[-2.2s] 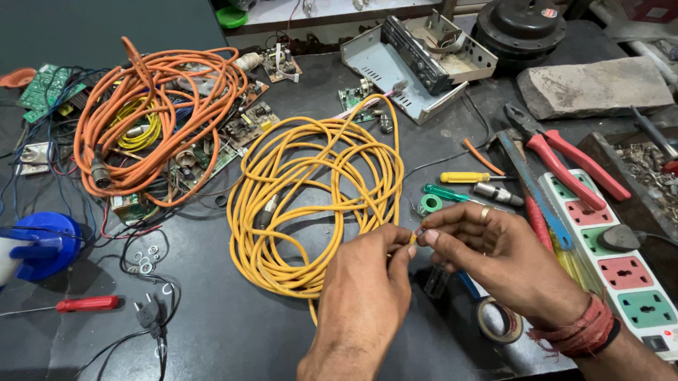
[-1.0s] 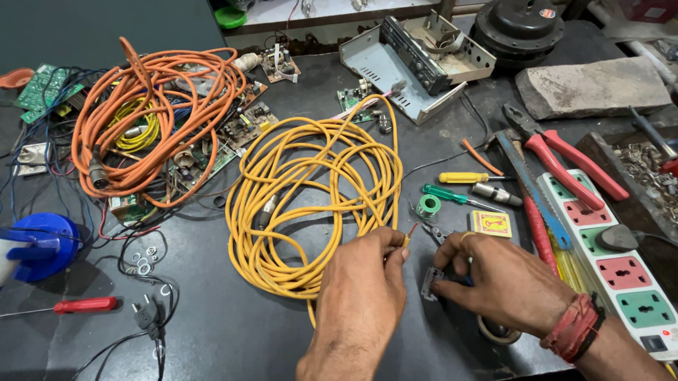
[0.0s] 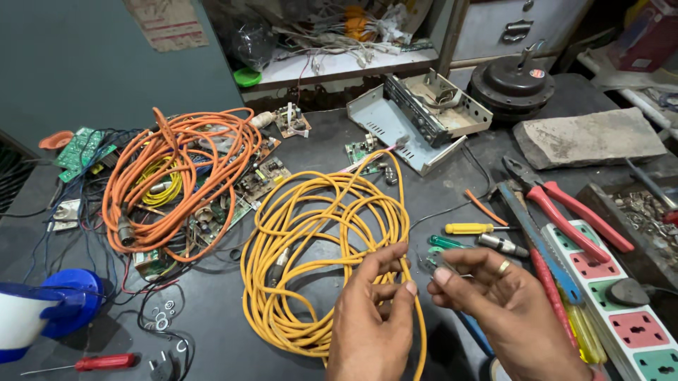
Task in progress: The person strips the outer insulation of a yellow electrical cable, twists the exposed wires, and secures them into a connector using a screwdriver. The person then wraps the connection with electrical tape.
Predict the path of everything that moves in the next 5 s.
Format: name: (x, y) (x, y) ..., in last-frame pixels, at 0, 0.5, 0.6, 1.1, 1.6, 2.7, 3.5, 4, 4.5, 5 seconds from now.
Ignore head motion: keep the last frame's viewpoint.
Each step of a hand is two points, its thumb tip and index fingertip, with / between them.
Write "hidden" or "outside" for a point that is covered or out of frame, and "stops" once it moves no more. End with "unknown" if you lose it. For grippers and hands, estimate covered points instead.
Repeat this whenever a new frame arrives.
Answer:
coiled yellow electrical cable: (325, 259) (327, 261) (326, 265) (326, 269) (326, 265) (327, 265) (320, 273) stops
small razor blade: (436, 267) (430, 266) (431, 271) (434, 274) (433, 275) (426, 282) (414, 289) (407, 294) (413, 292) (418, 291)
left hand: (410, 286)/(402, 241) (426, 296)/(417, 253) (423, 297)/(418, 260) (426, 301)/(413, 256) (428, 301)/(415, 259) (423, 303)/(396, 243) outside/(489, 250) outside/(608, 350) outside/(618, 372) (418, 329)/(400, 265)
right hand: (449, 282)/(444, 262) (446, 280)/(439, 263) (446, 282)/(440, 266) (447, 284)/(443, 271) (445, 286)/(442, 273) (438, 293)/(430, 281) (445, 301)/(431, 287) (457, 291)/(444, 278) (444, 300)/(434, 287) (436, 300)/(429, 289)

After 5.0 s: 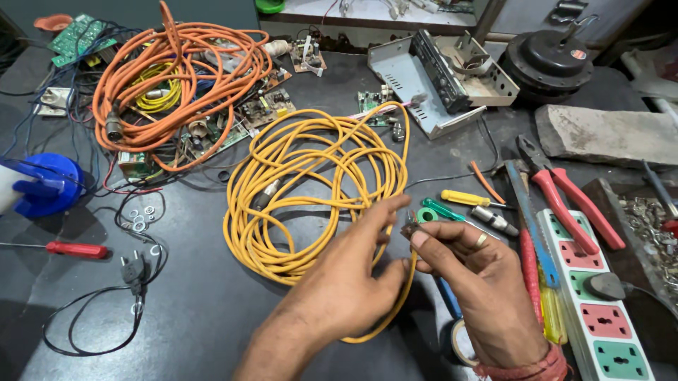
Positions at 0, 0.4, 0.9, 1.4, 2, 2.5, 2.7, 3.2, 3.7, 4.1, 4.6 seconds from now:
small razor blade: (411, 230) (414, 226) (426, 220) (426, 222) (423, 224) (422, 224) (422, 224) (424, 228) stops
left hand: (404, 264)/(399, 201) (405, 252)/(402, 214) (406, 251)/(407, 206) (408, 249)/(415, 202) (419, 259)/(416, 208) (417, 259)/(418, 205) stops
right hand: (425, 245)/(420, 234) (426, 242)/(418, 231) (434, 235)/(434, 226) (432, 236)/(432, 226) (428, 240)/(430, 227) (428, 239)/(430, 228) (428, 239)/(430, 228) (429, 241)/(429, 233) stops

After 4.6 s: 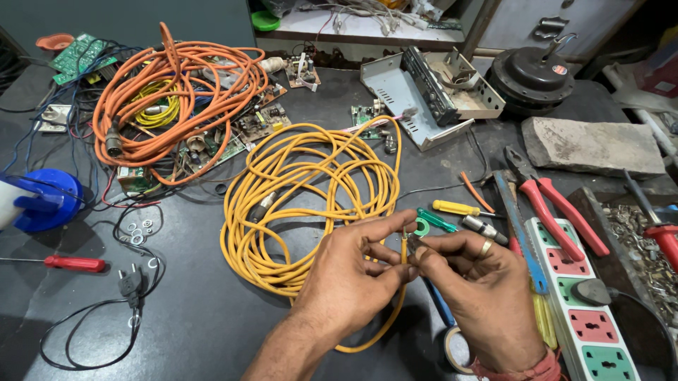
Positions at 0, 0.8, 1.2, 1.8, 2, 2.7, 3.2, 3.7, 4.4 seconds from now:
small razor blade: (414, 243) (427, 240) (412, 272) (399, 287) stops
left hand: (409, 270)/(412, 215) (404, 267)/(408, 208) (398, 265)/(380, 193) (391, 282)/(379, 198) (389, 285)/(389, 213) (398, 270)/(392, 264) (409, 272)/(407, 262) (401, 246)/(386, 255) (399, 246)/(398, 252)
right hand: (425, 256)/(421, 245) (443, 247)/(437, 240) (402, 278)/(405, 264) (405, 265)/(395, 258) (411, 264)/(401, 257) (420, 252)/(409, 251) (432, 247)/(419, 251) (407, 258)/(408, 252) (413, 251)/(405, 249)

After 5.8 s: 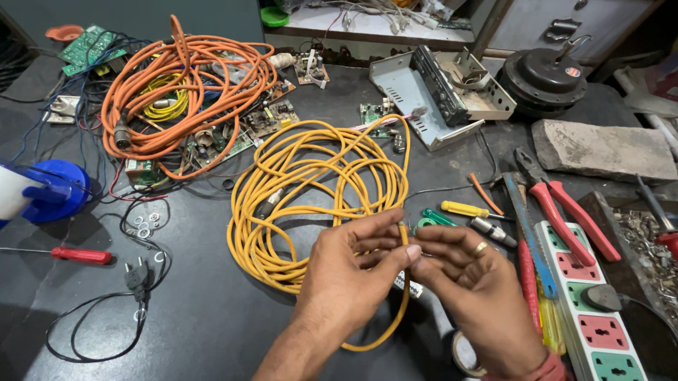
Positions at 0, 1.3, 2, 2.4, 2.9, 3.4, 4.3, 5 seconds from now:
small razor blade: (410, 285) (426, 234) (427, 234) (428, 233) (426, 234) (425, 234) (427, 253) (416, 267)
left hand: (413, 250)/(403, 213) (408, 257)/(400, 213) (421, 263)/(416, 225) (423, 264)/(418, 224) (426, 257)/(420, 217) (423, 260)/(419, 214) (398, 294)/(396, 256) (406, 318)/(394, 261)
right hand: (419, 266)/(420, 238) (439, 248)/(436, 233) (433, 252)/(435, 236) (434, 251)/(437, 236) (434, 252)/(435, 238) (433, 255)/(436, 239) (438, 263)/(438, 259) (420, 278)/(421, 273)

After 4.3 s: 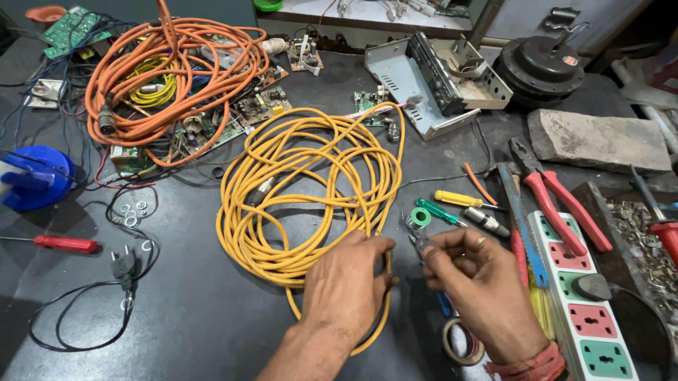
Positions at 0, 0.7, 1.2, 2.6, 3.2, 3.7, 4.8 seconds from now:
small razor blade: (420, 242) (409, 257) (419, 259) (415, 263) stops
left hand: (390, 284)/(388, 246) (398, 307)/(386, 250) (397, 307)/(403, 248) (411, 333)/(407, 248) (410, 334)/(405, 250) (408, 306)/(406, 250) (408, 310)/(404, 248)
right hand: (431, 252)/(431, 249) (413, 268)/(414, 263) (426, 268)/(427, 265) (421, 271)/(424, 270) (417, 269)/(423, 268) (415, 270)/(418, 270) (416, 271)/(415, 271)

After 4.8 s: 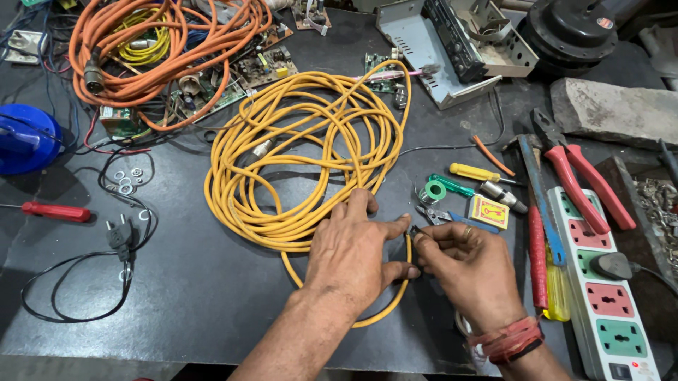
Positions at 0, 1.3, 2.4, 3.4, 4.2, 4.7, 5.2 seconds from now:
small razor blade: (415, 232) (414, 239) (415, 247) hidden hidden hidden hidden
left hand: (412, 281)/(411, 216) (409, 279)/(409, 218) (411, 280)/(410, 217) (402, 259)/(392, 239) (419, 235)/(408, 234) (417, 227)/(407, 220) (422, 227)/(413, 225)
right hand: (422, 241)/(420, 242) (422, 247)/(419, 247) (423, 254)/(421, 257) (421, 244)/(427, 236) (438, 235)/(425, 227) (429, 238)/(420, 223) (437, 231)/(424, 221)

